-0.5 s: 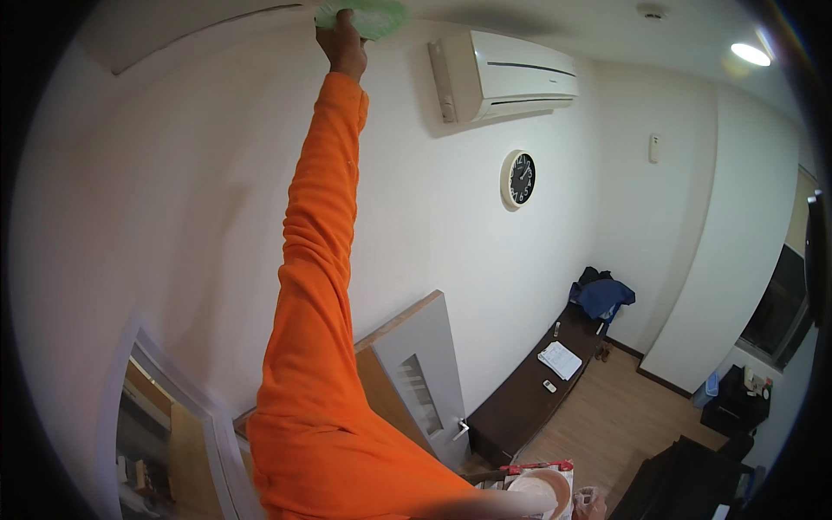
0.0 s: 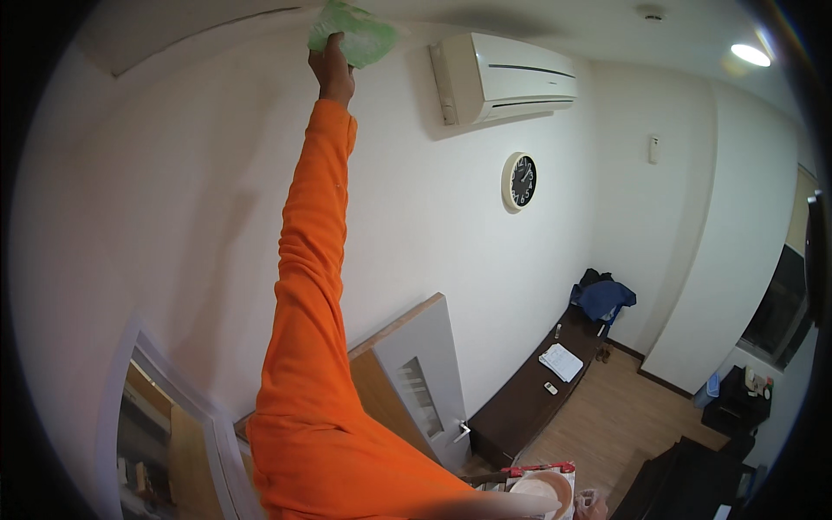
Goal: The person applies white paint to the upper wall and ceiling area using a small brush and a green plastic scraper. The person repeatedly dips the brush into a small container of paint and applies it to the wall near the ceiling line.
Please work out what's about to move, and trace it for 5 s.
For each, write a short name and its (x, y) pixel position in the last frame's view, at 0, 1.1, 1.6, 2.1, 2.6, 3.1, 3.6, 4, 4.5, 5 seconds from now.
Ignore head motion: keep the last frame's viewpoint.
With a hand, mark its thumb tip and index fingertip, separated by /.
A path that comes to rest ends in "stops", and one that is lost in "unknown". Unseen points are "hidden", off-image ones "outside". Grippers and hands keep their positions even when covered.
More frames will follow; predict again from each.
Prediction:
green plastic scraper: (354, 35) hidden (335, 30) (335, 30) (336, 31) (351, 22) (366, 14) outside outside (548, 463)
left hand: (341, 34)/(330, 27) (359, 8)/(322, 6) (350, 26)/(316, 33) outside/(319, 11) (354, 24)/(320, 38) (406, 6)/(366, 1) (370, 11)/(349, 13) outside (562, 33)/outside (545, 452)/(555, 445)
right hand: (581, 497)/(579, 496) (578, 502)/(582, 495) (581, 498)/(587, 492) (580, 494)/(584, 491) (578, 504)/(585, 490) (581, 503)/(586, 494) (581, 507)/(582, 495) (578, 508)/(586, 496) (581, 492)/(594, 486) outside

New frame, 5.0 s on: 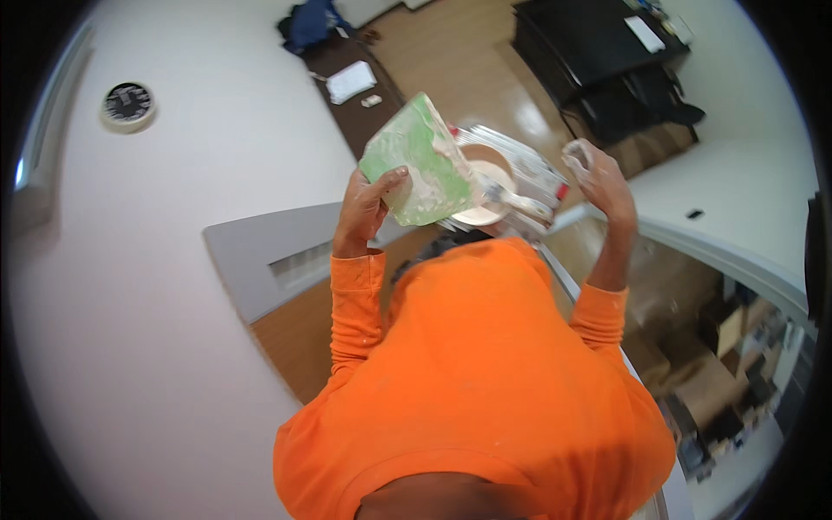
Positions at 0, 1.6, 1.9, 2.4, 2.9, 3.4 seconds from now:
green plastic scraper: (419, 164) (462, 204) (436, 217) (379, 246) (352, 240) (366, 259)
small round paint container: (478, 185) (464, 187) (437, 199) (380, 224) (354, 217) (368, 240)
small paintbrush: (515, 200) (528, 208) (506, 216) (434, 224) (393, 221) (397, 243)
left hand: (398, 166)/(399, 145) (434, 212)/(433, 202) (406, 224)/(418, 211) (359, 261)/(371, 249) (335, 253)/(339, 244) (350, 271)/(355, 261)
right hand: (568, 158)/(570, 152) (489, 151)/(488, 155) (468, 159)/(461, 162) (503, 126)/(515, 127) (521, 120)/(533, 133) (521, 117)/(535, 127)

